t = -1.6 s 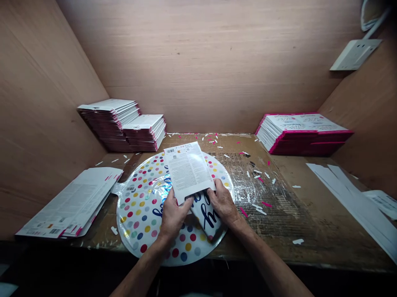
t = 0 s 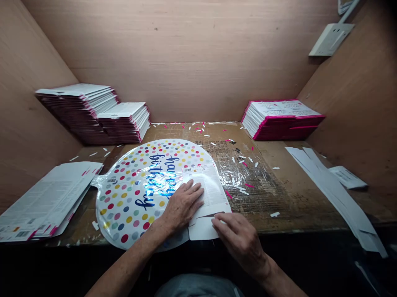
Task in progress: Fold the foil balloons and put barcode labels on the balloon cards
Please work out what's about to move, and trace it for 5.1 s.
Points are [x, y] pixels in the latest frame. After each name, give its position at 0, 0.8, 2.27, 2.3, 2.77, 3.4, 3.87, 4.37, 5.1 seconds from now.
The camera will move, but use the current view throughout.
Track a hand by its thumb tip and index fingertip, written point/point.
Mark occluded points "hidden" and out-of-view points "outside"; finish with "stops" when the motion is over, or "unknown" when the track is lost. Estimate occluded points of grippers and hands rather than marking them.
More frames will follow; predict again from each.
polka dot foil birthday balloon: [158, 186] [158, 186] [158, 186] [158, 186] [158, 186] [168, 188] [180, 185] [181, 180] [188, 184]
white balloon card sleeve: [207, 200] [210, 204] [180, 174] [179, 172] [163, 160] [121, 110] stops
left hand: [201, 202]/[206, 193] [205, 204]/[210, 197] [181, 186]/[182, 185] [178, 185]/[178, 182] [141, 171]/[147, 177] [119, 143]/[120, 144] [185, 206]/[177, 186] [189, 209]/[189, 192] [189, 187]/[179, 173]
right hand: [218, 225]/[211, 221] [221, 248]/[232, 245] [185, 196]/[188, 193] [181, 192]/[185, 192] [157, 185]/[160, 190] [209, 162]/[216, 164] [163, 172]/[167, 167] [129, 166]/[133, 168] [196, 159]/[200, 159]

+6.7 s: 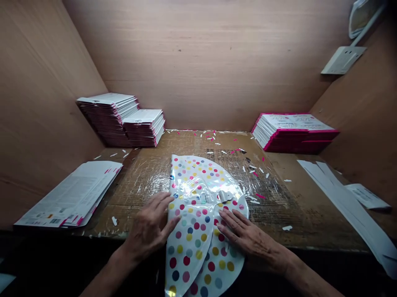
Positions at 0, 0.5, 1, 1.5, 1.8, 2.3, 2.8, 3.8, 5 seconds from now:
polka dot foil birthday balloon: [202, 221] [202, 182] [202, 178] [203, 183] [200, 180] [206, 183] [191, 221] [200, 190] [198, 206]
left hand: [178, 221]/[176, 208] [173, 194]/[180, 189] [176, 191]/[169, 178] [192, 190]/[181, 178] [191, 192]/[182, 179] [193, 214]/[202, 196] [167, 242]/[178, 225] [177, 204]/[179, 204] [181, 206]/[198, 198]
right hand: [233, 248]/[216, 227] [213, 175]/[219, 181] [229, 178]/[232, 184] [230, 175]/[232, 176] [216, 191]/[212, 182] [205, 225]/[202, 204] [211, 255]/[193, 231] [203, 188]/[211, 195] [208, 223]/[199, 220]

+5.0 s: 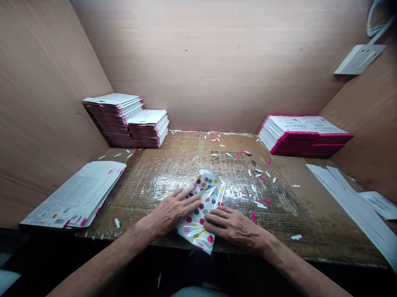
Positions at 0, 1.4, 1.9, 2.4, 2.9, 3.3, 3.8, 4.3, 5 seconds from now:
polka dot foil birthday balloon: [202, 210] [205, 197] [196, 220] [201, 224] [223, 249] [221, 247] [206, 219] [207, 209] [205, 218]
white balloon card sleeve: [74, 193] [74, 193] [74, 193] [82, 191] [188, 198] [194, 193] [186, 180] [190, 168] [194, 181]
left hand: [185, 210]/[202, 202] [197, 188]/[192, 175] [150, 191]/[149, 187] [90, 196]/[85, 190] [166, 194]/[172, 193] [193, 208]/[190, 202] [182, 199]/[182, 204] [196, 199]/[173, 174] [169, 190]/[204, 185]
right hand: [212, 229]/[203, 225] [205, 186]/[207, 184] [188, 200]/[195, 207] [195, 203]/[203, 211] [219, 219]/[223, 227] [216, 219]/[222, 225] [205, 199]/[206, 182] [211, 183]/[211, 188] [211, 231]/[199, 221]

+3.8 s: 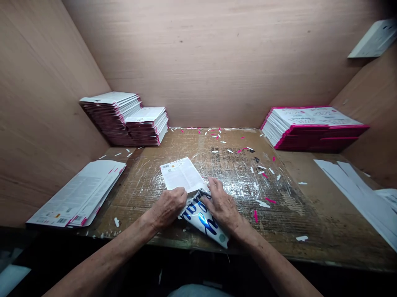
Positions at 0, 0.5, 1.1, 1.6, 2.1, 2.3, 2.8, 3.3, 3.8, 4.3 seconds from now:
polka dot foil birthday balloon: [205, 219] [205, 208] [202, 219] hidden hidden hidden hidden hidden hidden hidden
white balloon card sleeve: [184, 179] [185, 166] [188, 181] [203, 183] [207, 196] [213, 202] [219, 209] [222, 211] [216, 208] [214, 203]
left hand: [181, 198]/[181, 203] [194, 198]/[170, 173] [164, 190]/[201, 184] [182, 184]/[211, 181] unknown
right hand: [204, 198]/[205, 180] [209, 182]/[210, 186] [208, 232]/[196, 222] [198, 206]/[189, 202] [219, 244]/[209, 229] [228, 247]/[219, 238] [221, 227]/[222, 228] [235, 264]/[246, 263] [234, 254]/[229, 242] [235, 236]/[233, 239]

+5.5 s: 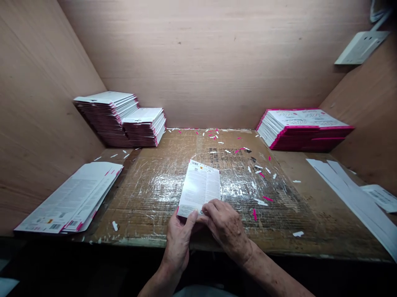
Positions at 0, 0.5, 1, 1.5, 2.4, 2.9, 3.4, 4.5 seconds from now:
white balloon card sleeve: [200, 190] [186, 176] [143, 114] stops
white and pink paper scraps: [259, 171] [259, 171] [259, 171] [259, 171] [277, 237] hidden hidden hidden
left hand: [199, 210]/[196, 204] [165, 184]/[169, 187] [125, 123]/[131, 129] [199, 130]/[188, 129] outside/[308, 256] [217, 223]/[222, 209] [41, 227]/[2, 232] [45, 202]/[63, 192]
right hand: [201, 216]/[206, 216] [201, 220]/[204, 229] [262, 185]/[258, 185] [245, 137]/[250, 134] [321, 277]/[302, 255] [259, 174]/[260, 165] unknown

